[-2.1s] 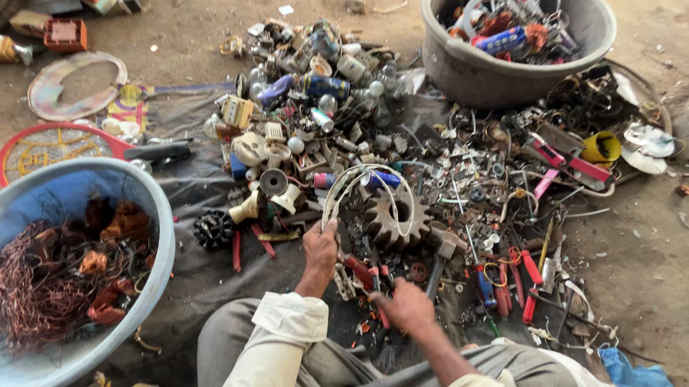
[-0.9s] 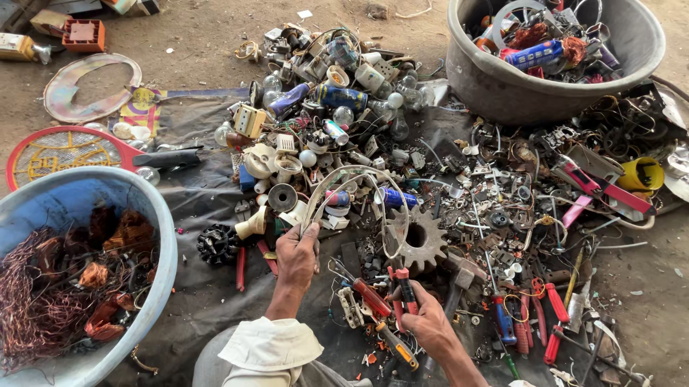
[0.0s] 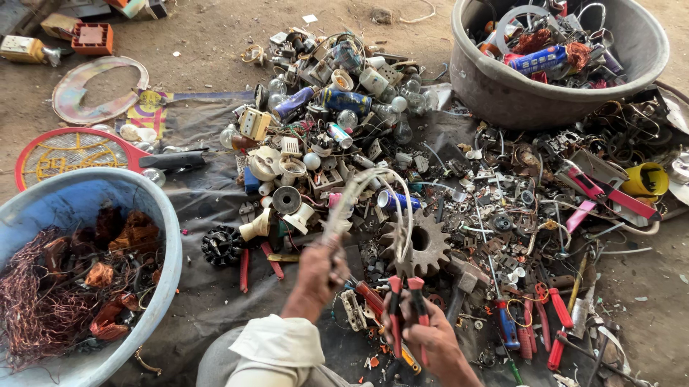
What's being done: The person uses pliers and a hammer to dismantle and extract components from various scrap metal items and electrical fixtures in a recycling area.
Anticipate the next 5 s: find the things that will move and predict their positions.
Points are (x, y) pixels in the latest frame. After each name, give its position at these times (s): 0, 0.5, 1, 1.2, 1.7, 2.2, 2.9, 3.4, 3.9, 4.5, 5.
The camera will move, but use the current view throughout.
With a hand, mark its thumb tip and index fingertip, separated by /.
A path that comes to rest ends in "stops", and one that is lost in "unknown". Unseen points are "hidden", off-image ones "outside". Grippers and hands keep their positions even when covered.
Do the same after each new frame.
red-handled pliers: (406, 292) (408, 293) (405, 289) (380, 302) (378, 321) (396, 291) (397, 287) (403, 280) (402, 278) (410, 277) (395, 279)
white electrical cable with copper core: (361, 185) (380, 226) (365, 226) (340, 269) (334, 255) (343, 234) (362, 229) (353, 235) (363, 227) (342, 233) (323, 232)
left hand: (331, 236)/(347, 240) (368, 262)/(378, 273) (365, 262)/(346, 240) (331, 233)/(334, 238) (276, 224)/(296, 231) (313, 226)/(321, 244) (341, 245)/(337, 260) (330, 238)/(338, 255) (336, 244)/(339, 263) (315, 236)/(325, 246) (294, 224)/(307, 235)
right hand: (409, 339)/(389, 307) (410, 322)/(402, 308) (404, 320)/(396, 305) (399, 335)/(385, 315) (398, 368)/(383, 342) (399, 329)/(384, 295) (401, 325)/(393, 304) (408, 311)/(405, 307) (414, 307)/(411, 300) (420, 299)/(416, 291) (414, 303)/(404, 296)

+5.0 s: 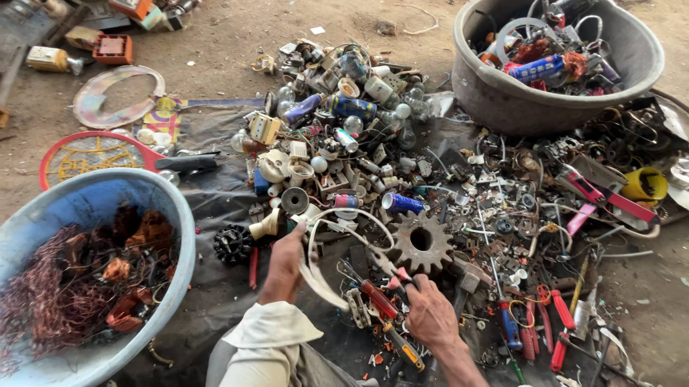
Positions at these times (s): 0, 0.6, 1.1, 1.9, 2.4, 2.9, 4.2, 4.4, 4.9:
red-handled pliers: (398, 277) (398, 306) (376, 293) (381, 292) (385, 292) (388, 294) (366, 306) (374, 323) (397, 317)
white electrical cable with copper core: (328, 231) (354, 237) (315, 186) (370, 219) (387, 252) (399, 273) (316, 194) stops
left hand: (301, 224)/(313, 235) (325, 234)/(328, 227) (300, 212)/(308, 225) (344, 240)/(335, 239) (363, 261)/(351, 257) (367, 278)/(364, 268) (296, 211)/(285, 220) (293, 206)/(286, 219) (300, 211)/(281, 222)
right hand: (417, 300)/(407, 293) (416, 341)/(402, 334) (396, 319)/(385, 300) (399, 335)/(387, 308) (399, 332)/(390, 310) (398, 328)/(390, 307) (386, 350)/(372, 335) (394, 365)/(380, 348) (409, 333)/(417, 317)

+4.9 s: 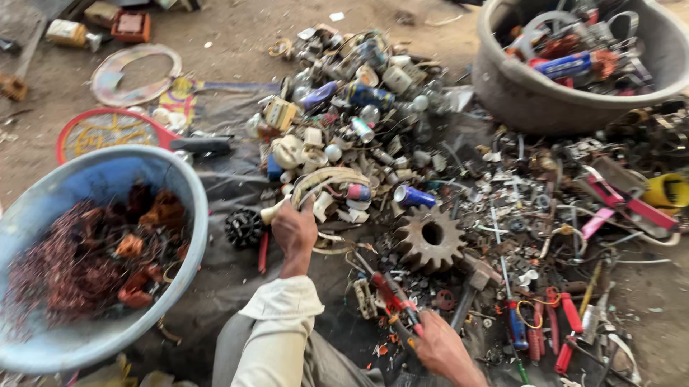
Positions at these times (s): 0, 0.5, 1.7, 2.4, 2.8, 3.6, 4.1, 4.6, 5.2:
red-handled pliers: (405, 307) (424, 312) stops
white electrical cable with copper core: (328, 183) (390, 232) (407, 264) (386, 266) (401, 276) (398, 296) (394, 241) (392, 252) (415, 282)
long strip of white cable sheath: hidden hidden hidden (435, 266) (513, 251) (540, 273) (507, 274) (490, 268) (473, 244)
left hand: (315, 195)/(295, 205) (396, 242)/(388, 228) (415, 268)/(402, 275) (354, 228)/(358, 249) (381, 238)/(367, 237) (396, 256)/(392, 263) (351, 222)/(344, 239) (353, 219)/(343, 213) (405, 288)/(394, 287)
right hand: (415, 324)/(423, 309) (426, 276)/(419, 273) (497, 271)/(481, 271) (485, 261)/(471, 246) (431, 272)/(424, 271) (515, 261)/(502, 259) (577, 277)/(561, 264) (442, 261)/(434, 262) (432, 262)/(421, 268)

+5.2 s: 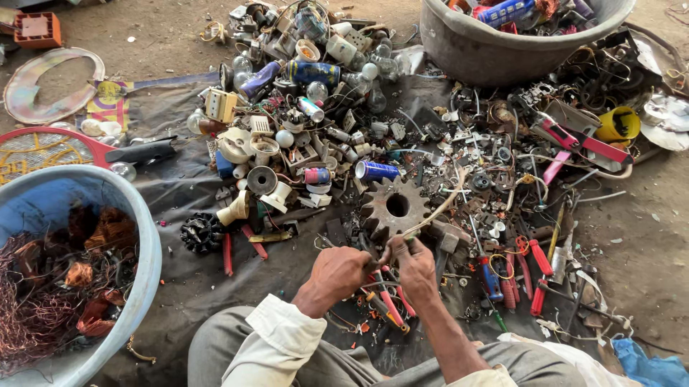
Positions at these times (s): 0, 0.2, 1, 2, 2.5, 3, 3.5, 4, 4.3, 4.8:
white electrical cable with copper core: (382, 261) (386, 264) (369, 273) (329, 236) (329, 238) (326, 248) stops
long strip of white cable sheath: (436, 213) (450, 219) (503, 192) (400, 225) (369, 208) (422, 215) (265, 134) (301, 353) (391, 211) (414, 283)
left hand: (374, 269)/(364, 269) (373, 268)/(371, 271) (355, 259)/(344, 263) (361, 256)/(359, 246) (302, 211)/(309, 221) (181, 203)/(195, 208) (221, 188)/(234, 191) (237, 187)/(248, 194) (354, 214)/(362, 218) (399, 251)/(407, 267)
right hand: (398, 238)/(388, 245) (416, 238)/(405, 247) (467, 223)/(460, 217) (373, 263)/(371, 255) (407, 249)/(403, 246) (497, 226)/(494, 221) (572, 254)/(569, 242) (388, 308)/(382, 298) (450, 229)/(441, 216) (477, 220)/(456, 228)

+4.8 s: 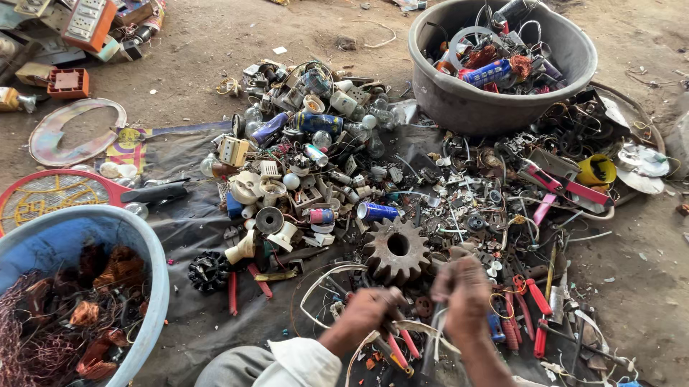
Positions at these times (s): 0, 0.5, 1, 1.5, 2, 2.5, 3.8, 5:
white electrical cable with copper core: (321, 285) (321, 285) (321, 285) (321, 285) (321, 285) (321, 285) (349, 294) (367, 293)
long strip of white cable sheath: (409, 326) (395, 314) (402, 282) (396, 309) outside outside outside hidden
left hand: (395, 292)/(403, 308) (338, 253)/(340, 256) (371, 323)/(366, 319) (382, 317)/(372, 314) (280, 275)/(278, 276) (247, 312)/(252, 301) (335, 280)/(330, 285) (331, 305)/(340, 327)
right hand: (468, 261)/(449, 268) (472, 194)/(466, 215) (412, 302)/(416, 278) (415, 294)/(424, 278) (409, 293)/(416, 280) (374, 321)/(376, 308) (348, 340)/(349, 337) (376, 315)/(370, 322)

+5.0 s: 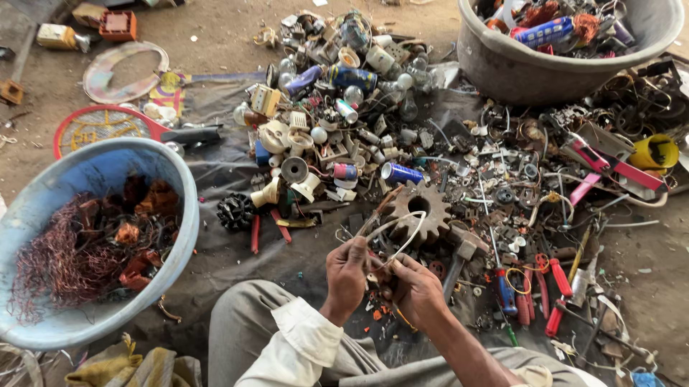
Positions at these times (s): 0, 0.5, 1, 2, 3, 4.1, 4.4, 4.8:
white electrical cable with copper core: (393, 231) (375, 258) (372, 264) (373, 280) (376, 289) (390, 255) (397, 260) (429, 262)
left hand: (358, 242)/(364, 264) (340, 219)/(344, 241) (344, 230)/(350, 238) (339, 234)/(350, 241) (356, 234)/(360, 244) (377, 248)/(369, 231) (390, 268)/(387, 270) (399, 267)/(394, 270)
right hand: (399, 261)/(393, 267) (393, 268)/(393, 255) (380, 264)/(382, 255) (383, 264)/(378, 267) (411, 261)/(402, 264) (412, 247)/(403, 247) (424, 242)/(413, 244) (457, 234)/(448, 235)

